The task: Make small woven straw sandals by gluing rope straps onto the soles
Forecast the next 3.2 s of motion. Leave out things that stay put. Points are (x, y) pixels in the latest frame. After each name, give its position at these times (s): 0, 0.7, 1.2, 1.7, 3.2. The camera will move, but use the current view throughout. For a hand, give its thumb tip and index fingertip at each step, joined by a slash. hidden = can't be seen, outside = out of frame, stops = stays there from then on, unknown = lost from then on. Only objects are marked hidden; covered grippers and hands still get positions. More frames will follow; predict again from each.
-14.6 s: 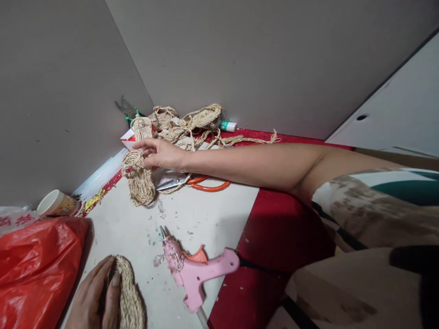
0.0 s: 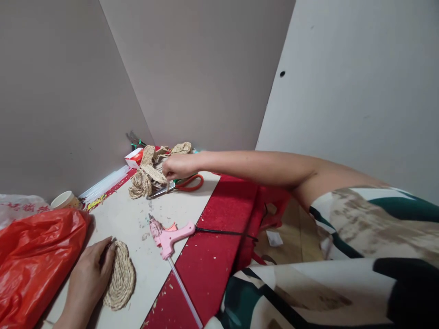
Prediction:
short straw rope piece: (163, 170) (79, 115) (90, 215) (42, 226) (45, 222)
pink hot glue gun: (169, 237) (169, 237) (169, 237) (169, 237) (174, 200)
left hand: (116, 248)/(114, 241) (106, 247)/(101, 235) (91, 245)/(99, 240) (64, 250)/(78, 244) (90, 242)/(93, 239)
right hand: (169, 177)/(170, 178) (80, 108)/(97, 115) (91, 202)/(96, 201) (180, 233)/(179, 224) (184, 191)/(175, 188)

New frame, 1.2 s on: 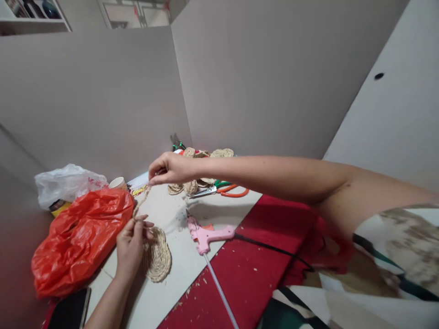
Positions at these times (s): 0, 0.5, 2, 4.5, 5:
short straw rope piece: (145, 193) (109, 195) (111, 192) (197, 173) (160, 190)
pink hot glue gun: (206, 235) (206, 235) (213, 197) hidden (221, 178)
left hand: (142, 218)/(146, 216) (120, 217)/(128, 216) (138, 217)/(139, 215) unknown
right hand: (151, 182)/(153, 182) (219, 230)/(217, 221) (225, 191)/(215, 187) (199, 176)/(193, 177) (166, 186)/(158, 189)

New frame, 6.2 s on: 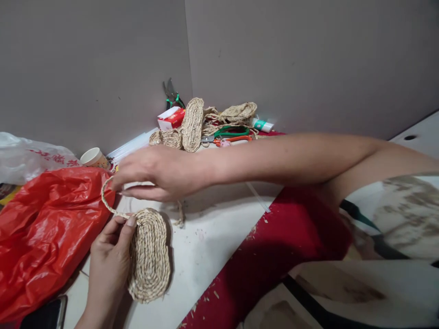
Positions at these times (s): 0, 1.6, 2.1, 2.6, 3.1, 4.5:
oval woven straw sole: (148, 255) (166, 240) (151, 233) (139, 268) (121, 242) (124, 221)
short straw rope piece: (104, 187) (78, 197) (71, 208) (110, 195) (76, 208) (81, 233)
left hand: (136, 219)/(134, 222) (129, 223)/(120, 217) (102, 219)/(102, 219) (135, 222)/(140, 217) (100, 231)/(107, 238) (128, 218)/(126, 208)
right hand: (130, 192)/(121, 197) (139, 226)/(149, 219) (142, 215)/(144, 217) (162, 214)/(144, 217) (133, 225)/(143, 224) (141, 205)/(130, 195)

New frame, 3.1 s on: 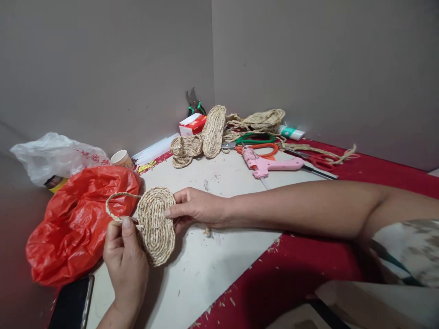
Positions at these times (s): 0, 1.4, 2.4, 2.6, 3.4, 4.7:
oval woven straw sole: (156, 226) (153, 212) (165, 209) (166, 204) (170, 217) (187, 234)
short straw rope piece: (112, 197) (114, 219) (122, 215) (105, 218) (97, 243) (112, 208)
left hand: (129, 220)/(134, 227) (152, 212)/(150, 204) (150, 212)/(150, 209) (129, 207)/(132, 203) (138, 216)/(133, 208) (140, 214)/(127, 194)
right hand: (159, 218)/(165, 219) (164, 202)/(154, 191) (161, 205)/(167, 204) (162, 200)/(169, 201) (166, 205)/(164, 203) (167, 216)/(175, 219)

